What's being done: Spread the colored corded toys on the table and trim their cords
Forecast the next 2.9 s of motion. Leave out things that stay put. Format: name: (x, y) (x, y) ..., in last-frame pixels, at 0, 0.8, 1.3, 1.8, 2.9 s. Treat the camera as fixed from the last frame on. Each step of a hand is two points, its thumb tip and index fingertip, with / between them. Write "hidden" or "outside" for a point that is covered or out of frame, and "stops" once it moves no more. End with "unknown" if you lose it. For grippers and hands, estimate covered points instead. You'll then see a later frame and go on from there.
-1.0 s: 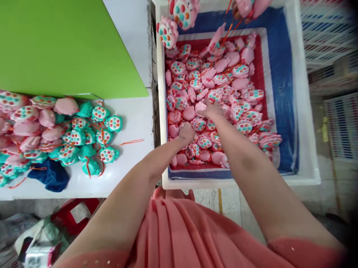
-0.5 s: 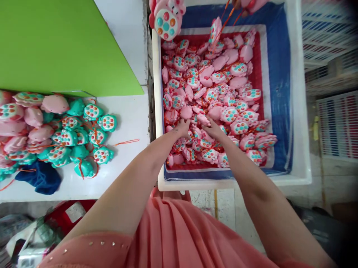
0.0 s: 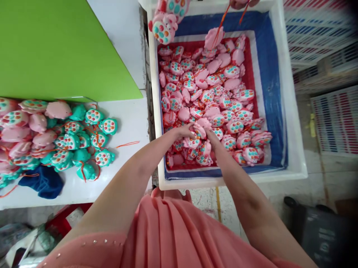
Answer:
bunch of pink corded toys: (199, 140) (167, 156) (60, 175) outside hidden
left hand: (195, 139)/(197, 124) (144, 158)/(159, 136) (35, 189)/(47, 169) outside (176, 179)/(175, 159)
right hand: (203, 126)/(197, 128) (177, 136)/(165, 142) unknown

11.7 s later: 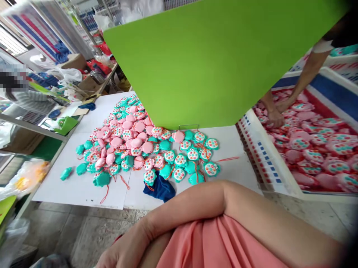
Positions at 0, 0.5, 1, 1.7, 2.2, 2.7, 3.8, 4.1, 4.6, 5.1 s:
teal corded toy: (179, 174) (179, 174) (179, 174) (168, 169) (179, 168) (183, 164) hidden hidden hidden hidden
pink corded toy: (148, 147) (148, 147) (148, 147) (148, 147) (148, 147) (146, 148) (177, 158) stops

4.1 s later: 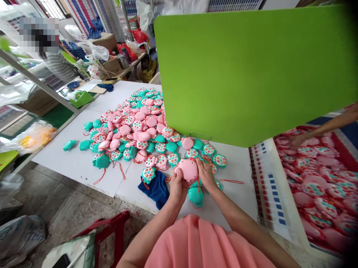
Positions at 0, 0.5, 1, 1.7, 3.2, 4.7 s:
pink corded toy: (187, 170) (185, 169) (185, 168) (185, 170) (179, 266) outside
left hand: (180, 167)/(181, 163) (179, 168)/(179, 163) (181, 168)/(180, 165) (180, 169)/(179, 166) (165, 252)/(172, 235) outside
right hand: (197, 157)/(194, 168) (191, 165)/(187, 164) (190, 166)/(187, 162) (196, 162)/(189, 162) (199, 244)/(196, 234) outside/(200, 264)

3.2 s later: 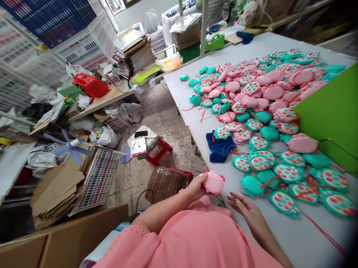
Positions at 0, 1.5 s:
pink corded toy: (214, 183) (217, 217)
left hand: (206, 171)/(213, 173) (211, 207)/(215, 203)
right hand: (233, 197)/(230, 194) (226, 217)/(220, 204)

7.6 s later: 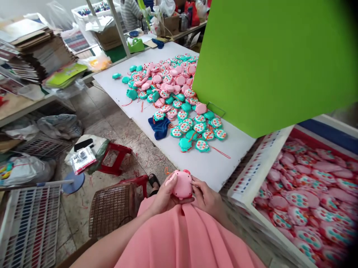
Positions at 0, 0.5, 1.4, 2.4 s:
pink corded toy: (182, 184) (182, 191) (179, 195) (176, 199)
left hand: (177, 175)/(179, 171) (180, 181)/(181, 177) (176, 184)/(178, 180) (172, 189)/(174, 184)
right hand: (195, 187)/(191, 184) (195, 195)/(190, 193) (193, 198)/(187, 195) (190, 203)/(183, 200)

